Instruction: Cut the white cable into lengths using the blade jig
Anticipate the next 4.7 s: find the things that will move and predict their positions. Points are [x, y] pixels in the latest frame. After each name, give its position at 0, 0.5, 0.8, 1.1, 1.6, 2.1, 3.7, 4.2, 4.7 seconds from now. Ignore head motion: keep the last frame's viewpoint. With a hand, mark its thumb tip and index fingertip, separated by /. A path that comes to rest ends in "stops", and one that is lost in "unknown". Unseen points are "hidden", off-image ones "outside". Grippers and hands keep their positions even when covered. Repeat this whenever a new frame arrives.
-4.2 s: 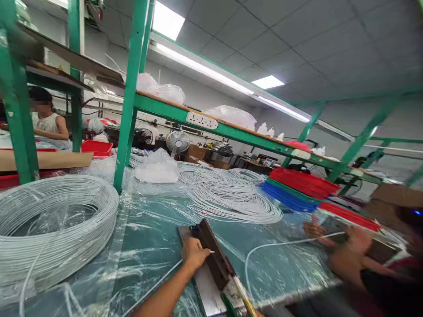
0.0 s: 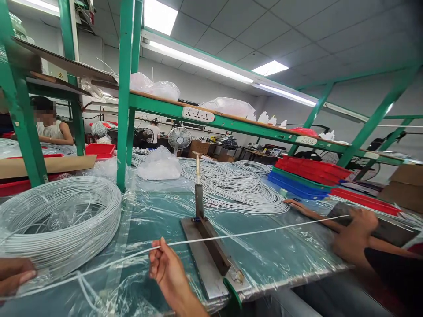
blade jig lever with brass-colored handle: [198, 182] [198, 182] [198, 182] [198, 182] [199, 180] [227, 200] [239, 244] [241, 245] [238, 228]
white cable: [159, 247] [181, 250] [210, 248] [205, 245] [205, 242] [209, 239] [205, 240] [207, 240] [200, 238]

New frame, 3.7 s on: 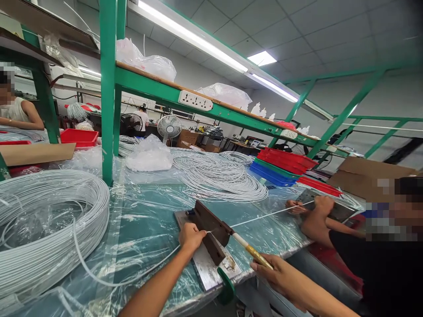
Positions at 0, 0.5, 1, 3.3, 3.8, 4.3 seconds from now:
blade jig lever with brass-colored handle: [238, 238] [239, 237] [241, 225] [192, 176] stops
white cable: [202, 233] [203, 233] [198, 234] [181, 243] [180, 226] [205, 246]
left hand: [204, 233]/[200, 236] [204, 232]/[199, 236] [205, 229]/[195, 241] [188, 239]/[184, 251] [183, 221]/[186, 237] [226, 239]/[217, 220]
right hand: [245, 262]/[261, 271] [243, 269]/[259, 281] [282, 217]/[262, 221] unknown

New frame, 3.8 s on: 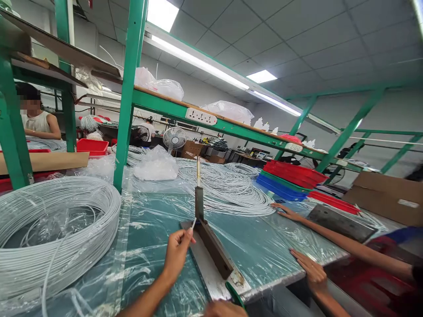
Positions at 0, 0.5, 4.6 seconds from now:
white cable: [188, 233] [213, 253] hidden
left hand: [192, 228]/[193, 244] [233, 244]/[224, 227] unknown
right hand: [291, 262]/[283, 259] [206, 271]/[197, 271] [211, 162]/[202, 170]

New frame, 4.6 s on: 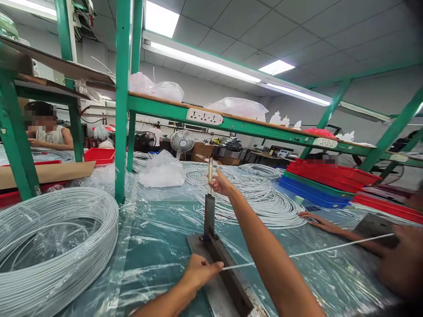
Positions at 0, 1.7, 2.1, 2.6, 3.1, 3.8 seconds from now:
blade jig lever with brass-colored handle: [210, 192] [265, 283] [226, 202] [204, 192] [203, 197] [203, 197]
white cable: hidden [215, 274] [192, 296] [188, 283] [175, 246] [233, 280]
right hand: [218, 168]/[208, 177] [336, 293]/[298, 289] [258, 166]/[233, 173] [196, 173]/[200, 172] [197, 314]/[186, 287] [368, 252]/[386, 281]

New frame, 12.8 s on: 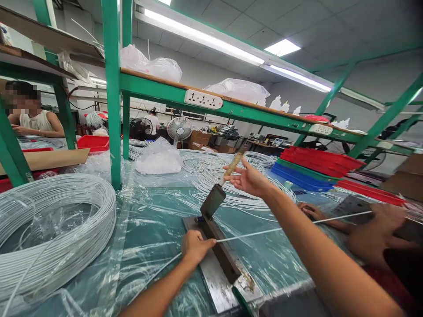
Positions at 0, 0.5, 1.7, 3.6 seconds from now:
blade jig lever with brass-colored handle: [222, 183] [255, 249] [252, 246] [202, 182]
white cable: [214, 241] [210, 243] [203, 238] [192, 242]
left hand: [215, 241]/[203, 246] [210, 242]/[206, 247] [211, 232]/[200, 245] [189, 224]/[199, 236]
right hand: [241, 159]/[223, 169] [279, 273]/[263, 255] [306, 261]/[273, 252] [183, 297]/[176, 316]

